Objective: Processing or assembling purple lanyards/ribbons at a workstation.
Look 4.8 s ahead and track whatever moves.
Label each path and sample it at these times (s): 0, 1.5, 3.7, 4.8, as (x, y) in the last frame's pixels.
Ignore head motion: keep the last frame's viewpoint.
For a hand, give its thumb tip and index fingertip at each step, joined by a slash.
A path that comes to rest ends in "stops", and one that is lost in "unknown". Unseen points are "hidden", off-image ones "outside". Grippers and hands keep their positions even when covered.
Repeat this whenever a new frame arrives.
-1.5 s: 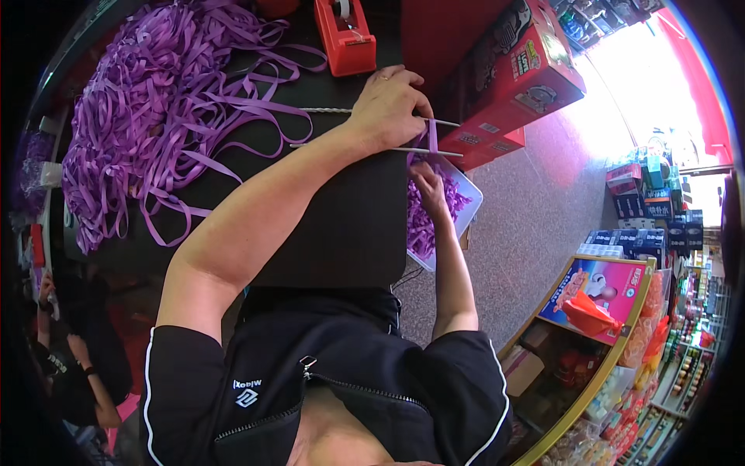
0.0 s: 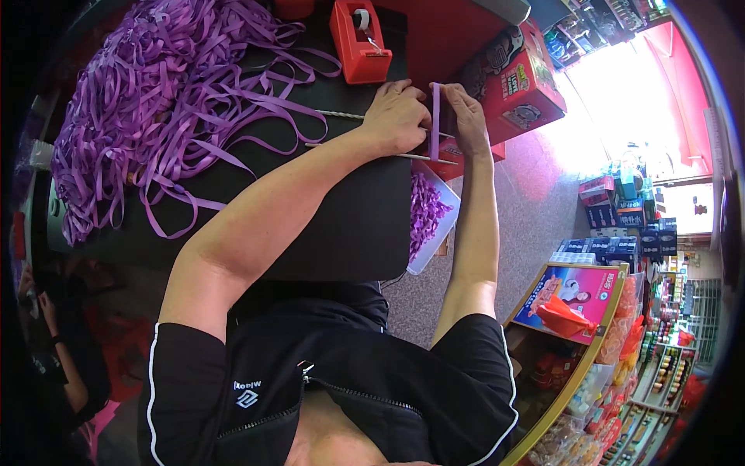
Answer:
purple lanyard: (435, 121) (436, 157) hidden hidden
left hand: (419, 133)/(426, 126) (438, 142)/(434, 137) (423, 106)/(467, 113) (415, 101)/(465, 116)
right hand: (449, 90)/(434, 88) (459, 138)/(438, 163) (397, 53)/(396, 67) (398, 63)/(395, 70)

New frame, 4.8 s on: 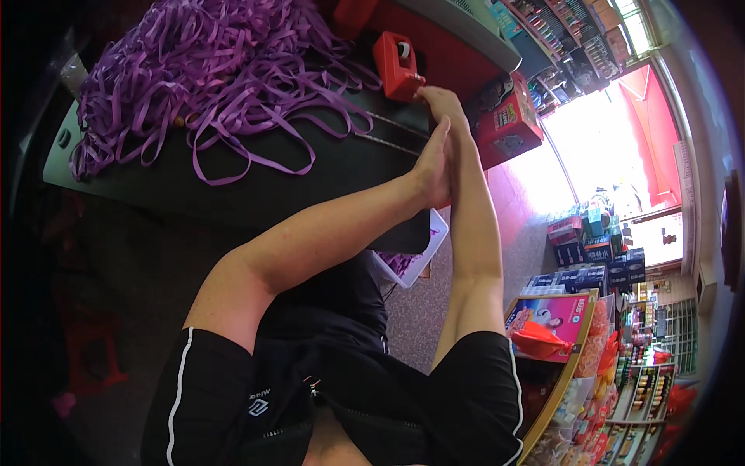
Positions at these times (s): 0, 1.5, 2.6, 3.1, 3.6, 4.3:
purple lanyard: hidden (443, 171) (441, 158) stops
small piece of clear tape: (418, 85) (462, 152) (443, 148) (439, 147) (438, 147) hidden
left hand: (441, 114)/(471, 131) (458, 154)/(454, 152) (442, 128)/(446, 137) unknown
right hand: (419, 89)/(413, 95) (494, 160)/(472, 165) (446, 150)/(442, 152) (444, 150)/(440, 152) (440, 152)/(443, 157) (457, 151)/(447, 156)

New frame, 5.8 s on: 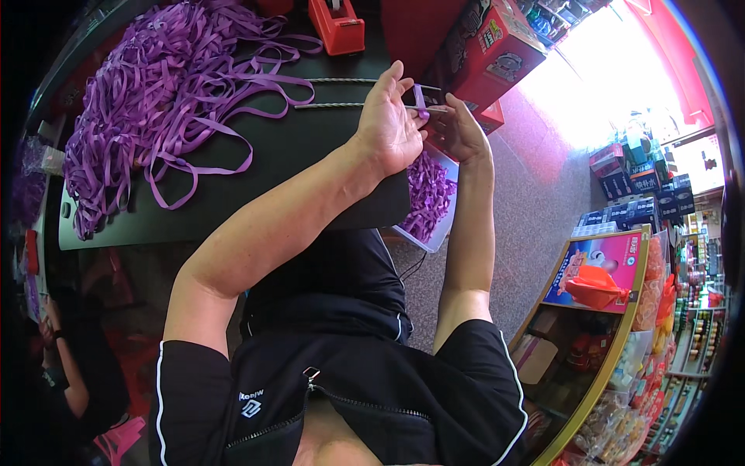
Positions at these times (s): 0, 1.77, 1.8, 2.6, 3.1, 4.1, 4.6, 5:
left hand: (396, 64)/(419, 83) (395, 60)/(417, 79) (394, 60)/(416, 78) (395, 57)/(419, 77) (400, 60)/(419, 76) (391, 117)/(395, 103) stops
right hand: (447, 96)/(432, 108) (420, 98)/(435, 102) (417, 99)/(434, 101) (431, 94)/(429, 101) (431, 95)/(435, 104) (417, 86)/(413, 88) (445, 89)/(436, 99) (423, 116)/(417, 120)

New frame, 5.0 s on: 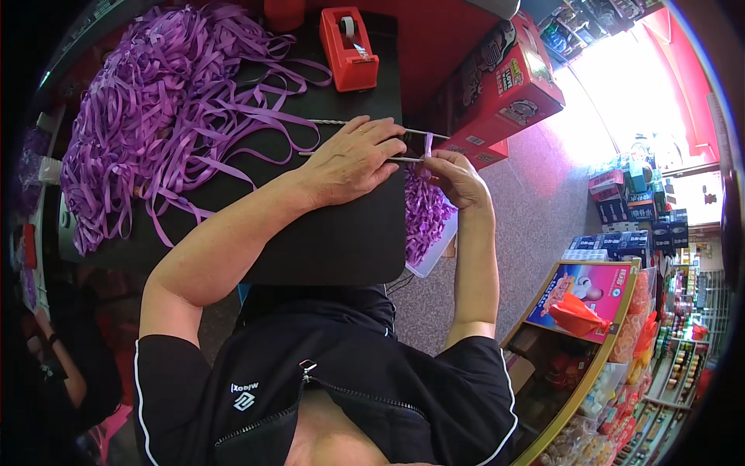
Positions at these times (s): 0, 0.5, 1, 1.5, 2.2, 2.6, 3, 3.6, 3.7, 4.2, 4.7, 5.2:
purple lanyard: (427, 149) (433, 153) (436, 152) (441, 150) (443, 152) (452, 154) (440, 191) hidden hidden hidden hidden hidden
purple lanyard: hidden hidden hidden hidden hidden hidden hidden hidden hidden (194, 208) (260, 99) (482, 262)
right hand: (427, 159)/(420, 161) (454, 138)/(446, 137) (448, 133)/(439, 133) (446, 157)/(437, 161) (450, 149)/(438, 152) (456, 160)/(451, 167) (434, 189)/(433, 193) (344, 193)/(336, 170) (267, 209)/(259, 179) (201, 215)/(206, 201) unknown

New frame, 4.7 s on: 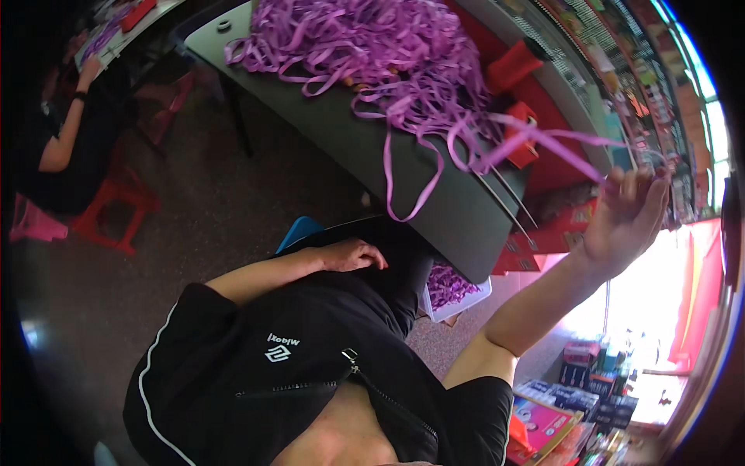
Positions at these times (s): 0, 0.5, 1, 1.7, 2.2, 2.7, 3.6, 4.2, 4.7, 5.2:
purple lanyard: (559, 144) (542, 292) (530, 272) (516, 220) (509, 229) (509, 221) (487, 234) (494, 239) (486, 226) (484, 225)
left hand: (373, 265)/(379, 267) (463, 303)/(480, 289) (549, 272)/(550, 271) (526, 194)/(532, 197) (526, 214)/(523, 209) (526, 213)/(522, 208) (524, 208)/(520, 203) stops
right hand: (648, 182)/(647, 157) (560, 302)/(568, 282) (552, 296)/(554, 287) (516, 226)/(520, 224) (520, 225)/(519, 222) (510, 218)/(510, 213) (450, 260)/(447, 257) (477, 268)/(479, 264) (454, 240)/(452, 241) (451, 242)/(449, 241)

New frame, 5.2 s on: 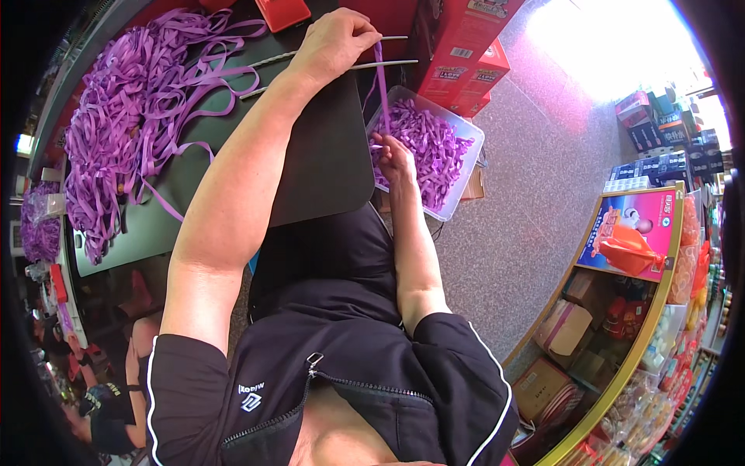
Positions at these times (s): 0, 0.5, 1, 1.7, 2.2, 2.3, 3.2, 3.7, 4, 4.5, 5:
purple lanyard: (383, 93) (382, 91) (384, 87) (375, 101) (375, 98) (376, 100) (396, 154) (397, 150) (397, 144) (399, 151) (406, 145)
left hand: (378, 37)/(368, 32) (377, 36)/(369, 32) (377, 36)/(369, 32) (377, 36)/(367, 31) (376, 36)/(367, 34) (376, 37)/(368, 35) (383, 35)/(376, 39) (382, 35)/(374, 39) (383, 35)/(376, 40) stops
right hand: (387, 134)/(384, 136) (392, 137)/(392, 138) (406, 135)/(405, 138) (375, 152)/(383, 153) (377, 160)/(378, 154) (377, 162)/(378, 156) (392, 273)/(399, 264) (394, 278)/(398, 263) (396, 256)/(397, 248) (409, 260)/(407, 251) (420, 286)/(413, 252)

